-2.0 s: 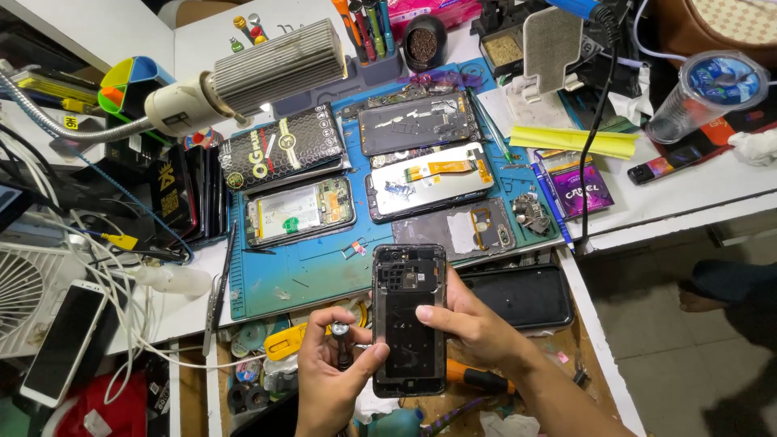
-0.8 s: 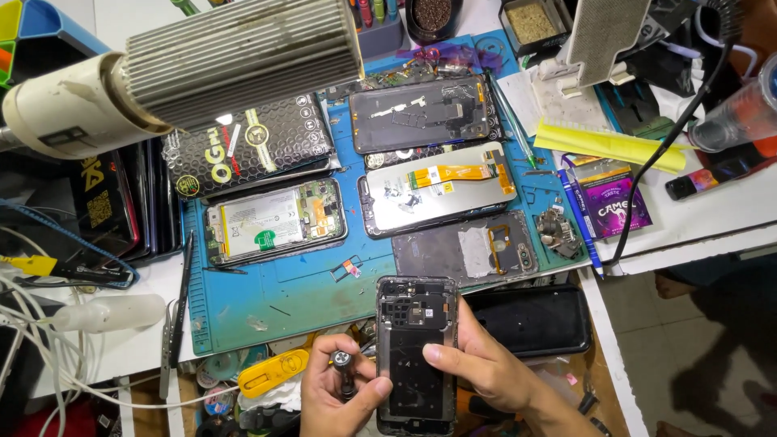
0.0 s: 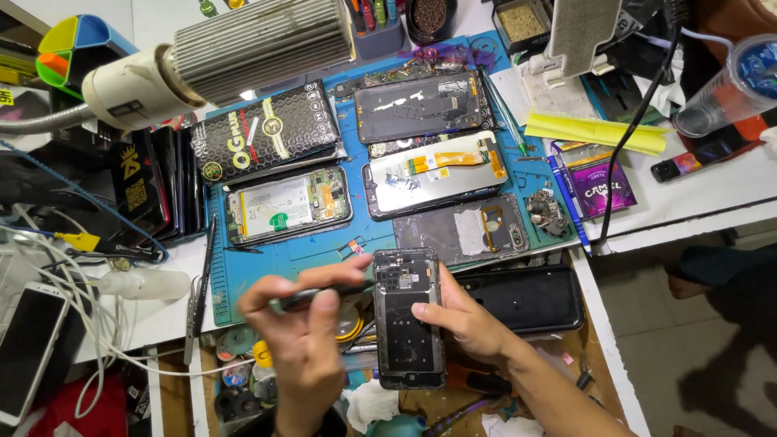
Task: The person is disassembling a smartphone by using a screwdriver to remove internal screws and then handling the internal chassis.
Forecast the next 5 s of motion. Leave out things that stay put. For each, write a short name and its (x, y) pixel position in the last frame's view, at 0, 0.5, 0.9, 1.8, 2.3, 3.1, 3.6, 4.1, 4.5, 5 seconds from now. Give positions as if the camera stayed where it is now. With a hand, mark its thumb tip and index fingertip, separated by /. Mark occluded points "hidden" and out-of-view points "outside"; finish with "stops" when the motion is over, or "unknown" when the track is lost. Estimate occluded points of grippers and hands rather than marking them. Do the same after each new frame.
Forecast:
black smartphone chassis: (408, 318) (416, 323) (414, 323) (441, 289) (460, 268) (407, 350) (453, 290) (460, 300) (455, 314) (437, 329)
dark precision screwdriver: (322, 295) (409, 275) (423, 250) (291, 338) (394, 344) (340, 305) (275, 293) (324, 276) (337, 270) (340, 308)
left hand: (327, 293)/(299, 285) (411, 275)/(406, 264) (448, 257)/(434, 218) (319, 345)/(300, 305) (428, 312)/(393, 329) (383, 313)/(350, 316) (280, 282)/(245, 274) (341, 276)/(306, 262) (349, 271)/(320, 258) (347, 308)/(306, 285)
right hand: (415, 306)/(407, 259) (413, 305)/(411, 247) (416, 301)/(416, 246) (457, 282)/(447, 231) (482, 290)/(502, 242) (401, 324)/(384, 318) (467, 259)/(456, 239) (473, 265)/(457, 272) (462, 279)/(444, 290) (430, 298)/(418, 303)

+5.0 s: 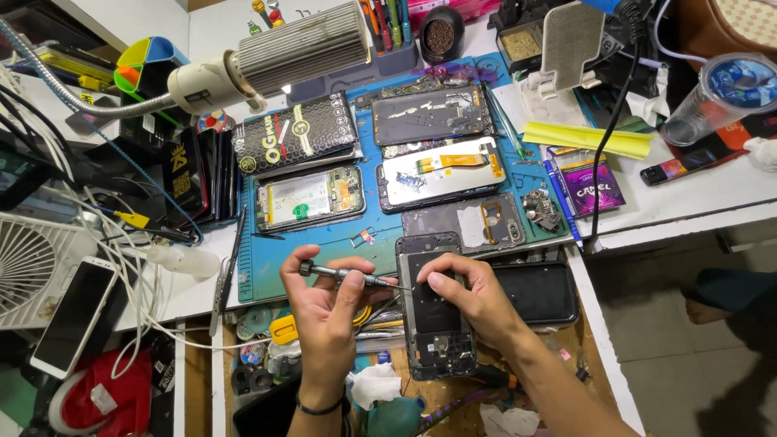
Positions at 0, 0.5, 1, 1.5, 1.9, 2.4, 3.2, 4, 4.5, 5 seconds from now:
dark precision screwdriver: (350, 276) (363, 273) (374, 299) (375, 299) (374, 300) (382, 307) (377, 272) (391, 256) (404, 248) (402, 238)
left hand: (355, 275)/(322, 255) (370, 270)/(338, 250) (392, 302)/(347, 292) (389, 303)/(348, 295) (390, 304)/(350, 295) (399, 312)/(364, 311) (388, 277)/(368, 261) (422, 272)/(385, 227) (415, 256)/(430, 224) (409, 239)/(410, 214)
right hand: (430, 277)/(420, 283) (424, 282)/(425, 288) (433, 272)/(433, 290) (431, 273)/(434, 291) (430, 273)/(433, 290) (428, 272)/(431, 290) (426, 296)/(417, 300) (424, 293)/(416, 292) (423, 295)/(414, 288) (428, 285)/(423, 280)

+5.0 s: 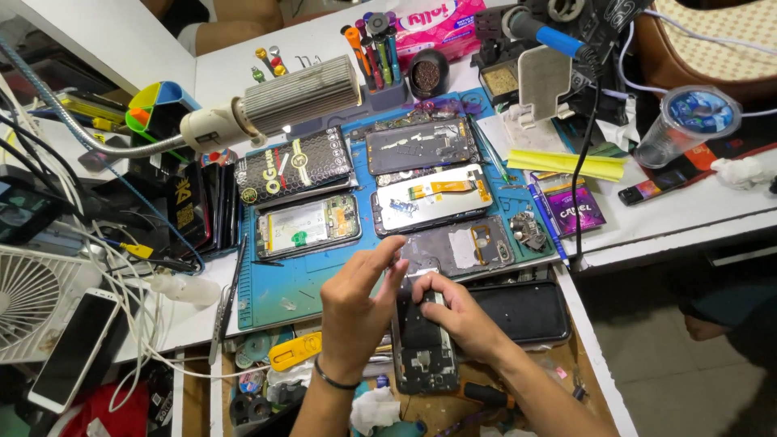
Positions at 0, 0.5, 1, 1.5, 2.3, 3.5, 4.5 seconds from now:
dark precision screwdriver: (396, 262) (397, 260) (394, 258) (395, 261) (352, 259) (366, 294) (395, 319)
left hand: (403, 264)/(402, 240) (430, 280)/(400, 232) (402, 261)/(403, 234) (417, 278)/(398, 238) (362, 263)/(336, 240) (372, 300)/(342, 263) (405, 331)/(376, 322)
right hand: (424, 308)/(418, 303) (425, 305)/(415, 303) (420, 304)/(417, 298) (421, 311)/(418, 303) (423, 307)/(419, 301) (418, 298)/(407, 309) (430, 284)/(432, 306)

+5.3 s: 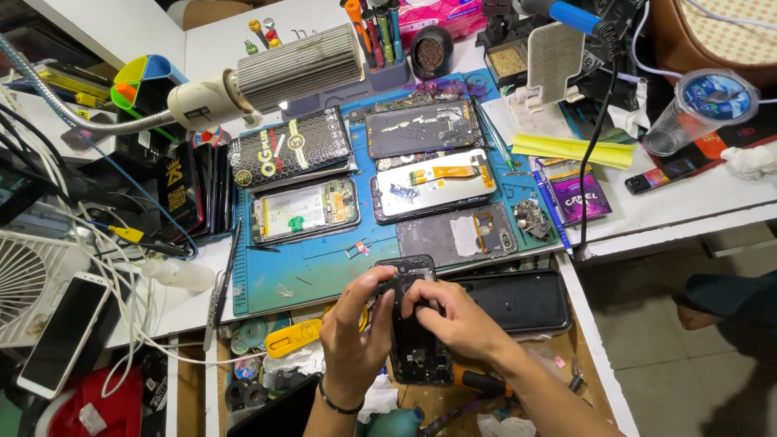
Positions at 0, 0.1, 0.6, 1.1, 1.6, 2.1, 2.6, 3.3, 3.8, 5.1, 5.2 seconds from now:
black smartphone chassis: (416, 320) (417, 320) (419, 322) (421, 325) (422, 322) (420, 321) (422, 323) (423, 324) (421, 320) (430, 305) (430, 308)
dark precision screwdriver: (385, 286) (386, 286) (394, 281) (401, 252) (401, 253) (396, 247) (413, 255) (405, 259) (390, 247) (360, 268) (366, 268)
left hand: (393, 296)/(375, 279) (392, 297)/(374, 280) (390, 296)/(387, 279) (431, 267)/(411, 224) (407, 255)/(415, 229) (423, 254)/(396, 214) (411, 263)/(431, 244) (421, 272)/(420, 237) (411, 248)/(388, 219) (358, 272)/(320, 245) (366, 272)/(330, 244)
right hand: (420, 312)/(408, 318) (421, 312)/(407, 319) (420, 313)/(408, 319) (415, 304)/(409, 308) (415, 302)/(420, 288) (416, 302)/(416, 247) (415, 301)/(413, 240) (416, 302)/(413, 243) (417, 306)/(413, 246) (427, 271)/(415, 280) (431, 269)/(413, 281)

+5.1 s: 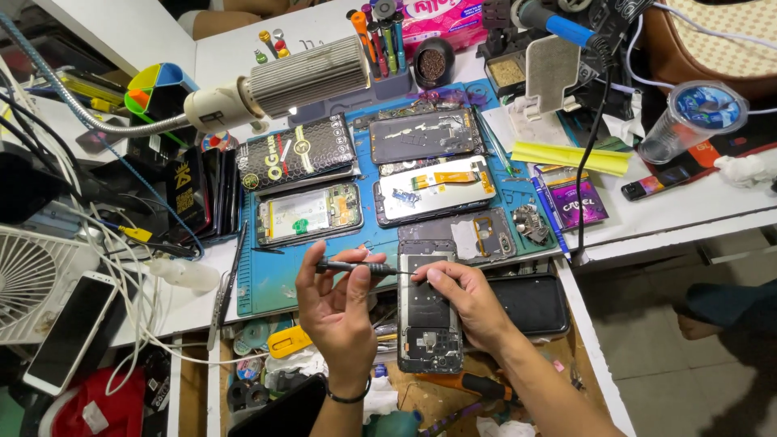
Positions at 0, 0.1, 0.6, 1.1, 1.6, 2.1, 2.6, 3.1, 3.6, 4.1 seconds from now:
black smartphone chassis: (430, 306) (430, 309) (434, 307) (438, 304) (430, 313) (429, 314) (427, 314) (419, 320) (419, 321) (423, 327)
dark precision screwdriver: (362, 267) (368, 267) (376, 271) (376, 278) (384, 281) (384, 281) (381, 280) (403, 276) (409, 276) (412, 269)
left hand: (360, 271)/(324, 244) (367, 272)/(334, 244) (378, 273)/(346, 245) (378, 285)/(338, 256) (385, 288)/(347, 265) (387, 287)/(347, 261) (381, 287)/(350, 258) (408, 286)/(390, 275) (413, 283)/(398, 270) (407, 278)/(408, 255)
right hand: (427, 273)/(415, 281) (431, 270)/(413, 282) (428, 278)/(429, 285) (442, 274)/(449, 285) (437, 273)/(440, 295) (435, 278)/(439, 297) (435, 273)/(431, 298) (424, 309)/(414, 312) (417, 305)/(402, 304) (420, 306)/(409, 305)

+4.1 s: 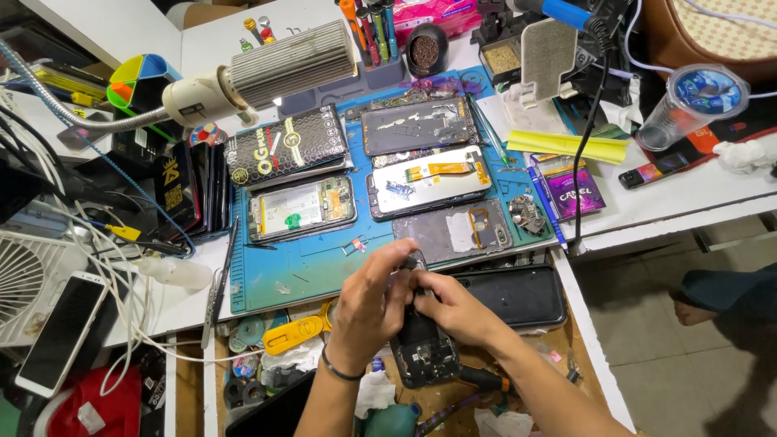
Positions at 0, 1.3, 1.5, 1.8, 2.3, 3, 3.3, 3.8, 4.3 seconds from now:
black smartphone chassis: (420, 322) (421, 316) (417, 316) (419, 315) (417, 316) (417, 316) (417, 316) (419, 315) (421, 305)
dark precision screwdriver: (408, 263) (417, 249) (414, 249) (409, 244) (418, 249) (412, 243) (404, 242) (408, 243) (307, 233)
left hand: (403, 273)/(403, 250) (440, 262)/(430, 226) (422, 244)/(422, 227) (431, 240)/(409, 216) (424, 246)/(437, 226) (421, 235)/(415, 216) (431, 236)/(405, 209) (431, 235)/(418, 214) (310, 238)/(258, 212)

